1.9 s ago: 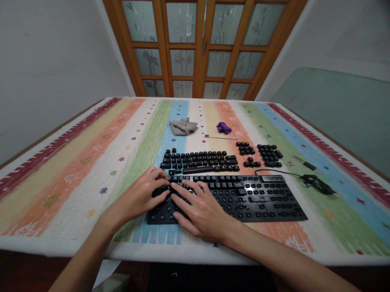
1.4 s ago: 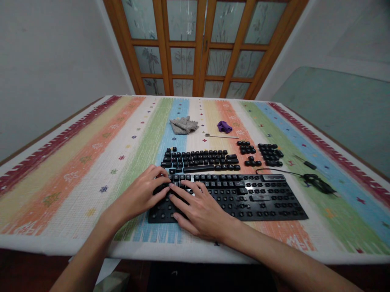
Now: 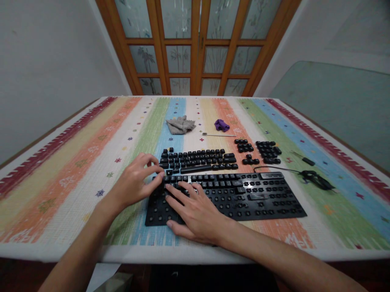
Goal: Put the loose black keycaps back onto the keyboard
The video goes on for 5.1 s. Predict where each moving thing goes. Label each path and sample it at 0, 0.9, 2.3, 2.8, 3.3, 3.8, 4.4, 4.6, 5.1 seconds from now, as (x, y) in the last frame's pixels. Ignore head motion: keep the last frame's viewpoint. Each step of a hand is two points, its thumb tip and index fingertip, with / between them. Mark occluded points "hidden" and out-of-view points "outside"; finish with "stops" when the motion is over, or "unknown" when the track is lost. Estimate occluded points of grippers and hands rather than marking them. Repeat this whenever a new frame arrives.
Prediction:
black keycap: (171, 150) (171, 149) (159, 188) (159, 184) (162, 185) (157, 187) stops
left hand: (162, 173)/(164, 175) (171, 149)/(170, 150) (153, 192)/(159, 186) (154, 188)/(159, 183) (157, 189)/(162, 184) (154, 190)/(159, 186) (155, 187)/(162, 186) stops
right hand: (167, 225)/(167, 200) (172, 222)/(170, 202) (169, 220)/(169, 204) (170, 217)/(169, 203) (169, 219)/(164, 198) (163, 218)/(156, 194) (163, 215)/(158, 193) (162, 214)/(158, 192) (160, 219)/(157, 193)

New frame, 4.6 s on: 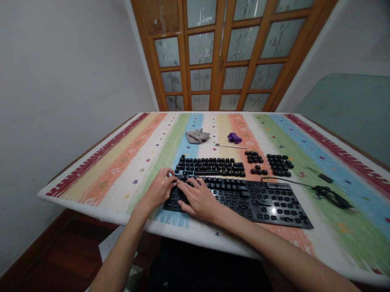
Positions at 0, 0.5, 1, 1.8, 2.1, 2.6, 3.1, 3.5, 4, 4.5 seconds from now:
black keycap: (183, 157) (183, 157) (183, 155) (172, 160) (172, 180) stops
left hand: (174, 182)/(179, 182) (176, 181)/(178, 182) (184, 152)/(180, 155) (174, 162)/(173, 162) (172, 183)/(171, 179) (170, 184)/(173, 182) (172, 183)/(174, 182) (173, 181)/(174, 185) (175, 190)/(177, 184) (174, 160)/(177, 159)
right hand: (178, 202)/(176, 185) (176, 205)/(176, 185) (178, 215)/(179, 205) (183, 210)/(184, 203) (181, 214)/(183, 206) stops

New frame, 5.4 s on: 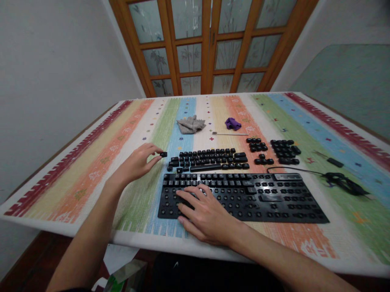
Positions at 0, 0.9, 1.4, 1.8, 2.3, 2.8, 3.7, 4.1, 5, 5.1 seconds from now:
wide black keycap: (163, 154) (164, 191) stops
left hand: (162, 157)/(164, 155) (160, 196)/(167, 188) (160, 194)/(168, 188) (161, 193)/(168, 188) (163, 198)/(169, 192) (161, 180)/(163, 183) (175, 159)/(175, 160) (175, 155)/(175, 157) (177, 151)/(178, 151) (175, 153)/(175, 153)
right hand: (179, 220)/(180, 210) (175, 220)/(168, 202) (175, 220)/(166, 201) (175, 219)/(168, 201) (171, 218)/(170, 200) (170, 221)/(169, 202) (175, 224)/(176, 210) (175, 223)/(176, 211) (189, 203)/(186, 198) (192, 197)/(188, 192)

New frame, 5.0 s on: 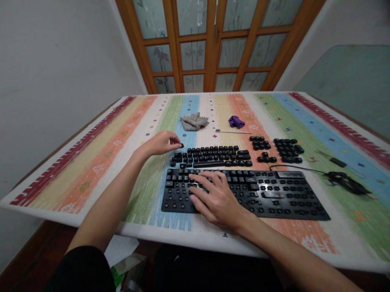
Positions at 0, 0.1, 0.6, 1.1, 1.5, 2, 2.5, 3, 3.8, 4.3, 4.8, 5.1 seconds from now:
black keycap: (182, 145) (180, 147) (176, 184) stops
left hand: (181, 147)/(181, 148) (179, 148)/(179, 149) (175, 187)/(177, 185) (175, 188)/(177, 185) (174, 189)/(178, 186) (175, 188)/(179, 184) (175, 184)/(178, 183) (174, 183)/(177, 184) (165, 186)/(170, 177) (172, 184)/(178, 181) (166, 186)/(173, 181) (171, 192)/(176, 186)
right hand: (193, 198)/(189, 193) (196, 192)/(192, 187) (191, 197)/(182, 186) (189, 200)/(178, 186) (187, 201)/(178, 187) (184, 200)/(179, 186) (181, 201)/(179, 186) (177, 202)/(178, 184) (178, 209)/(179, 188) (183, 203)/(182, 188) (206, 186)/(200, 177) (244, 183)/(238, 175)

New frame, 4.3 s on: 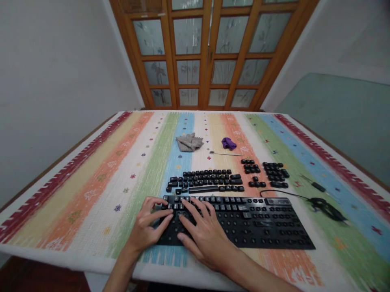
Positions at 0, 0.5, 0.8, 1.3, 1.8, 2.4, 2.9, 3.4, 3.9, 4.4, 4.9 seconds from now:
black keycap: (185, 174) (185, 174) (185, 174) (185, 174) (185, 174) (185, 174) (185, 173) (184, 173) (177, 191) (178, 213) (178, 214)
left hand: (168, 214)/(174, 212) (162, 217)/(169, 213) (167, 224)/(172, 217) (177, 221)/(180, 209) (181, 222)/(180, 208) (178, 178)/(180, 175) (183, 173)/(185, 173) (183, 173)/(185, 174) (175, 194)/(178, 190) (175, 217)/(179, 212) (174, 216)/(182, 214)
right hand: (179, 237)/(178, 218) (202, 219)/(196, 209) (237, 214)/(231, 204) (239, 220)/(235, 210) (235, 219)/(233, 209) (240, 222)/(237, 212) (244, 224)/(240, 216) (241, 224)/(238, 216) (208, 222)/(202, 211) (191, 229)/(183, 214) (188, 232)/(178, 214)

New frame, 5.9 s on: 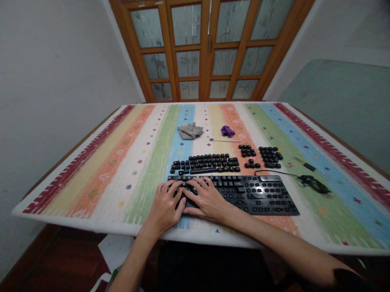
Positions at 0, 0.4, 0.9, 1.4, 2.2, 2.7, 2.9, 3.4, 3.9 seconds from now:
black keycap: (191, 158) (191, 158) (191, 158) (191, 156) (188, 173) (185, 190) stops
left hand: (183, 198)/(186, 193) (184, 198)/(187, 192) (183, 192)/(186, 184) (184, 196)/(187, 189) (184, 195)/(186, 185) (181, 197)/(186, 192) (182, 196)/(186, 192) (182, 194)/(187, 191) (182, 193)/(186, 187)
right hand: (183, 212)/(182, 191) (181, 210)/(182, 192) (190, 188)/(186, 178) (190, 157)/(190, 158) (189, 175)/(187, 173) (187, 193)/(187, 194) stops

